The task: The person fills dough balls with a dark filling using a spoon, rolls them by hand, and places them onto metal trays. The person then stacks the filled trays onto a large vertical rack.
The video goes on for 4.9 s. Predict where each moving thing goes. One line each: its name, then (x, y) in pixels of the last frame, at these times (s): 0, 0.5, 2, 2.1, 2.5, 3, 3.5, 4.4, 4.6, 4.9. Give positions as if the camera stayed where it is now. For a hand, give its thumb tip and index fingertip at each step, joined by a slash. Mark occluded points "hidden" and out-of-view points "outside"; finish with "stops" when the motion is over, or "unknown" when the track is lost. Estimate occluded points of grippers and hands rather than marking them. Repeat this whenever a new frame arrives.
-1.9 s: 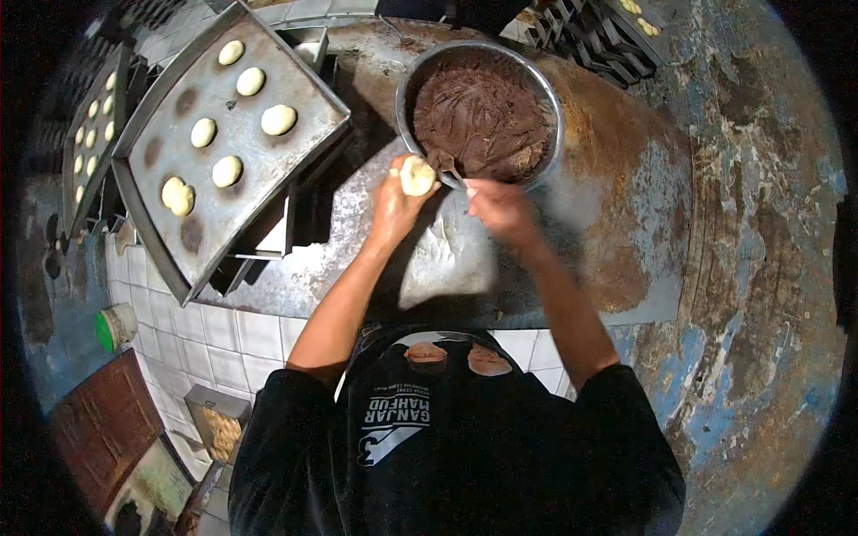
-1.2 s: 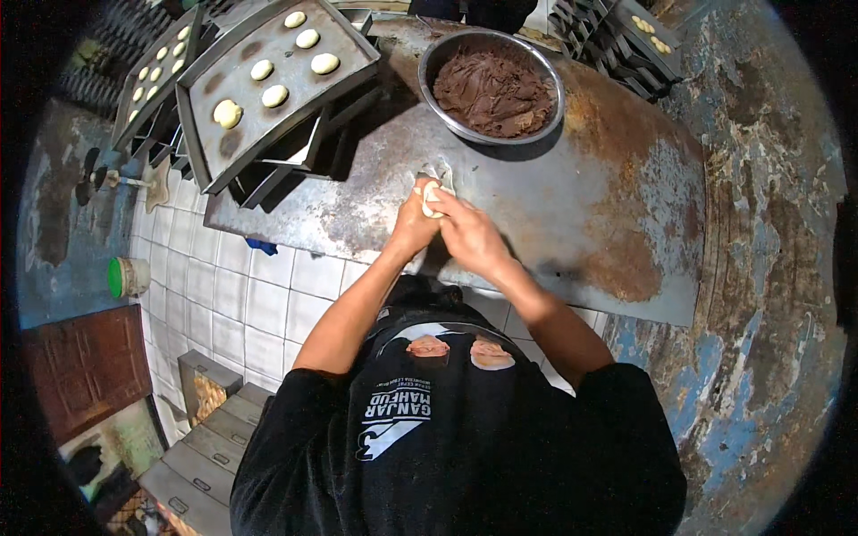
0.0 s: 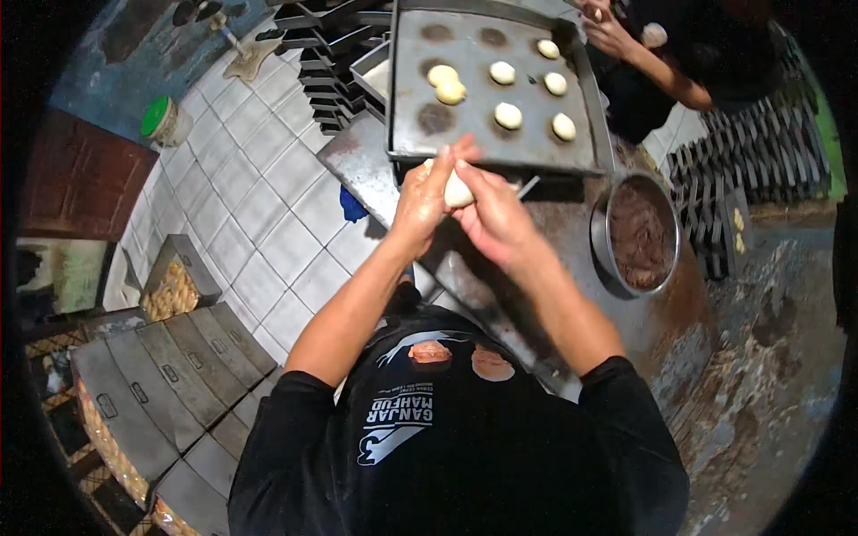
metal spoon: (559, 285) (559, 285) (559, 285) (559, 285) (553, 292) (625, 268) (597, 271) (571, 304) stops
dough ball: (456, 186) (428, 26) stops
dough ball: (450, 91) (450, 91) (511, 340) (498, 344) (538, 280) (586, 238) (591, 248) (553, 312) (534, 321) (505, 272)
left hand: (450, 148)/(469, 145) (286, 201)/(286, 194) (516, 334)/(516, 327) (513, 341)/(514, 333) (549, 307)/(555, 276) (597, 256)/(602, 235) (595, 252)/(598, 237) (584, 332)/(582, 310) (555, 340)/(555, 310) (503, 254)/(516, 235)
right hand: (466, 160)/(441, 165) (427, 27)/(440, 21) (533, 349)/(539, 338) (523, 352)/(529, 340) (537, 300)/(538, 296) (622, 276)/(622, 268) (593, 295)/(600, 283) (577, 333)/(583, 318) (553, 337)/(548, 329) (503, 294)/(524, 260)

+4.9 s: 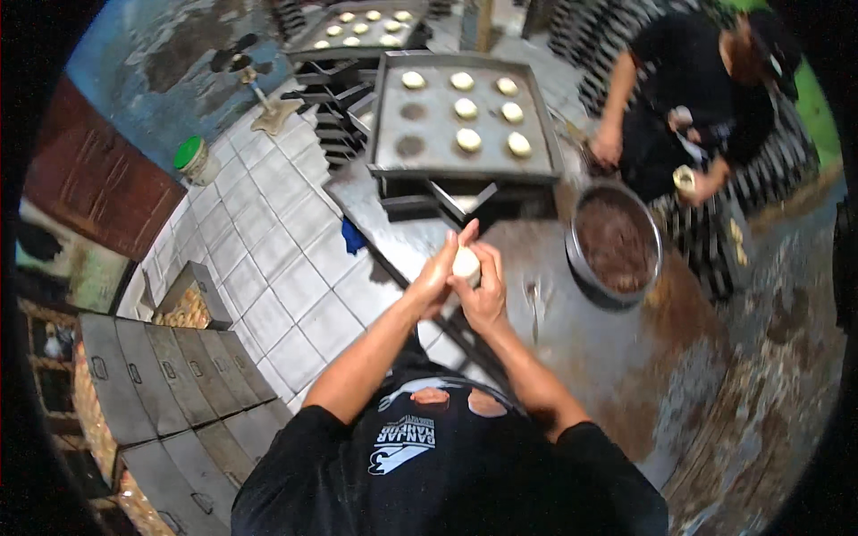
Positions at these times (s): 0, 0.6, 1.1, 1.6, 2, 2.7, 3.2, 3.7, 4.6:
metal spoon: (535, 308) (535, 308) (535, 308) (535, 308) (535, 308) (535, 308) (535, 308) (540, 299) (594, 260)
dark metal baking tray: (463, 118) (463, 118) (463, 118) (466, 94) (475, 106) (367, 25) stops
dough ball: (465, 264) (433, 186) (411, 138) stops
dough ball: hidden hidden hidden hidden hidden (506, 274) (524, 358) (478, 343) (555, 240)
left hand: (450, 232)/(470, 227) (333, 214)/(332, 202) (418, 182)/(415, 162) (418, 104)/(415, 98) (442, 145)/(433, 141) (501, 256)/(507, 272) (506, 350)/(506, 344) (489, 364)/(487, 323) (564, 256)/(564, 237)
right hand: (453, 268)/(473, 241) (405, 158)/(403, 136) (421, 134)/(421, 126) (477, 209)/(473, 217) (478, 167)/(481, 170) (502, 284)/(510, 273) (526, 357)/(529, 345) (532, 313)/(532, 313) (600, 278)/(591, 275)

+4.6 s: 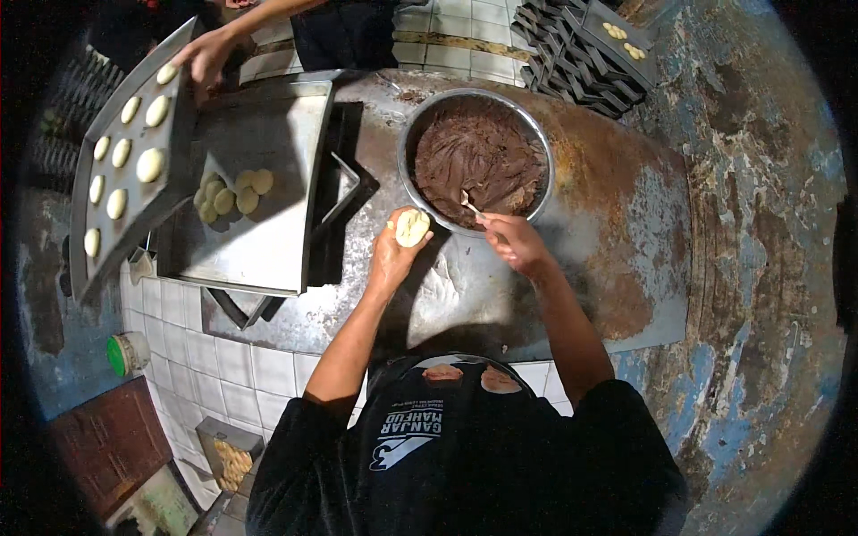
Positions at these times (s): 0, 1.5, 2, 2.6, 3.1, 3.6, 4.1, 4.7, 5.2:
metal spoon: (472, 208) (455, 279) stops
dough ball: (412, 226) (463, 366) (393, 419) (416, 401) (362, 386) (271, 256) (271, 247) (271, 237) (271, 237)
dough ball: hidden hidden hidden (246, 199) (246, 199) (246, 199) (246, 199) (254, 279) (402, 331)
left hand: (433, 235)/(420, 213) (481, 368)/(449, 324) (403, 410)/(393, 407) (410, 394)/(392, 358) (347, 380)/(358, 349) (259, 316)/(247, 293) (223, 333)/(224, 319) (236, 284)/(241, 271) (375, 308)/(392, 312)
right hand: (490, 225)/(479, 224) (475, 354)/(470, 348) (414, 415)/(408, 410) (484, 330)/(495, 315) (366, 394)/(355, 368) (267, 267)/(276, 260) (274, 233)/(279, 206) (255, 277)/(264, 266) (403, 332)/(398, 318)

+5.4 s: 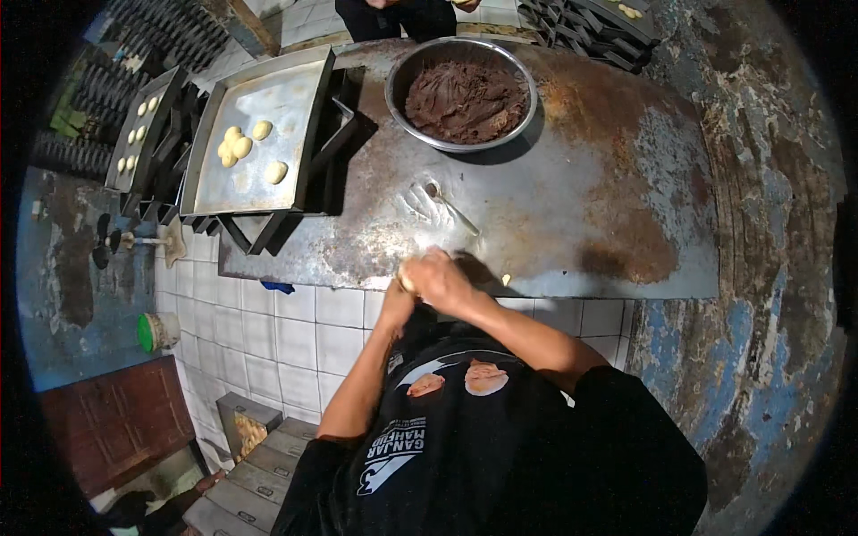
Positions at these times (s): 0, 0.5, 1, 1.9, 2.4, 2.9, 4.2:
metal spoon: (450, 208) (429, 191) (447, 115) (428, 231) stops
dough ball: (408, 277) (389, 202) (394, 140) (418, 217) (449, 263) (440, 327) hidden
left hand: (412, 277)/(408, 268) (410, 215)/(399, 188) (410, 146)/(400, 125) (445, 230)/(426, 210) (472, 270)/(443, 223) (457, 324)/(455, 333) (215, 309)/(218, 305)
right hand: (406, 277)/(401, 269) (452, 210)/(455, 213) (465, 137)/(465, 146) (433, 231)/(418, 211) (465, 264)/(459, 253) (505, 283)/(505, 276) (246, 195)/(243, 175)

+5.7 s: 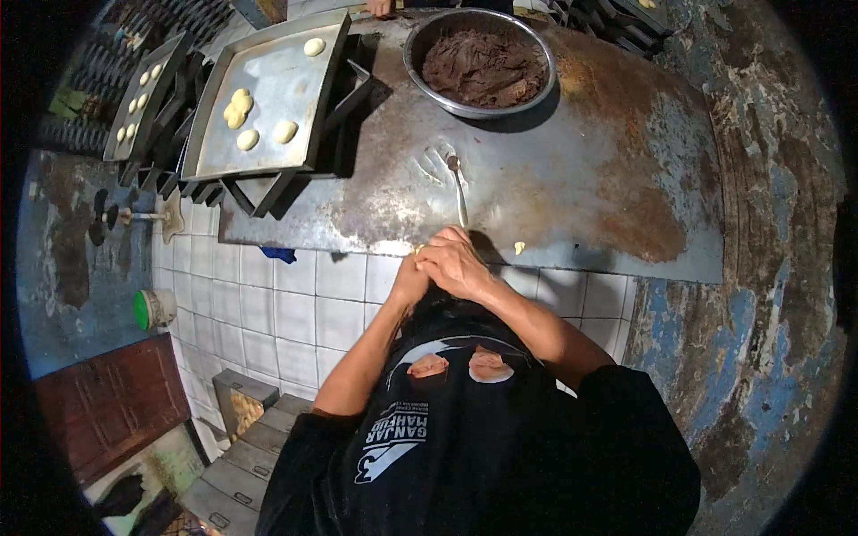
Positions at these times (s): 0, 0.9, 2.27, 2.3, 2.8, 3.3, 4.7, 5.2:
dough ball: (420, 253) (406, 105) (435, 185) (431, 191) (373, 230) (257, 190) (218, 139) (218, 139)
dough ball: hidden hidden (242, 113) (242, 113) (242, 113) (242, 113) (329, 183) (402, 252)
left hand: (441, 254)/(439, 243) (421, 110)/(414, 89) (459, 196)/(454, 188) (456, 195)/(455, 189) (390, 225)/(391, 215) (221, 180)/(244, 163) (303, 163)/(324, 173) (409, 250)/(415, 243)
right hand: (427, 250)/(428, 242) (497, 91)/(502, 94) (473, 190)/(466, 164) (466, 196)/(463, 167) (380, 232)/(372, 222) (233, 173)/(233, 187) (319, 191)/(320, 174) (402, 250)/(405, 238)

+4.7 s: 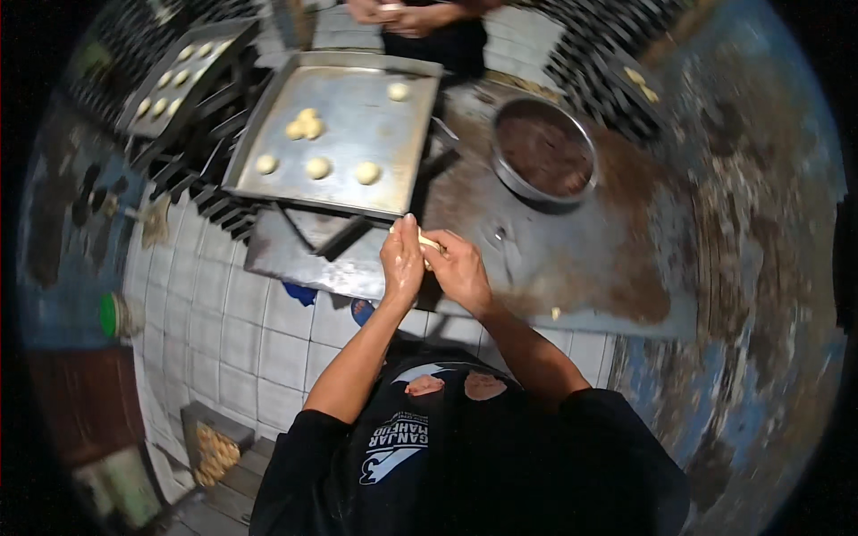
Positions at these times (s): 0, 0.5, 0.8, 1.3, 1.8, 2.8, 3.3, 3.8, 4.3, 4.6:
metal spoon: (503, 244) (503, 244) (504, 244) (550, 174) (518, 183) (502, 245) (502, 245) (502, 245) (502, 245) hidden
dough ball: (426, 243) (469, 315) (476, 258) (494, 179) (506, 170) (525, 290) (455, 284) (393, 119) (395, 131) hidden
left hand: (412, 217)/(427, 232) (471, 313)/(474, 307) (493, 274)/(484, 241) (509, 190)/(505, 173) (519, 178)/(508, 159) (542, 285)/(539, 275) (434, 257)/(451, 242) (312, 178)/(308, 162) (268, 164)/(269, 146) (307, 137)/(311, 126)
right hand: (427, 250)/(428, 233) (482, 314)/(483, 303) (503, 266)/(506, 259) (555, 188)/(556, 186) (531, 204)/(530, 195) (538, 291)/(538, 276) (457, 292)/(467, 262) (375, 125)/(389, 120) (374, 100)/(379, 106) (346, 124)/(353, 120)

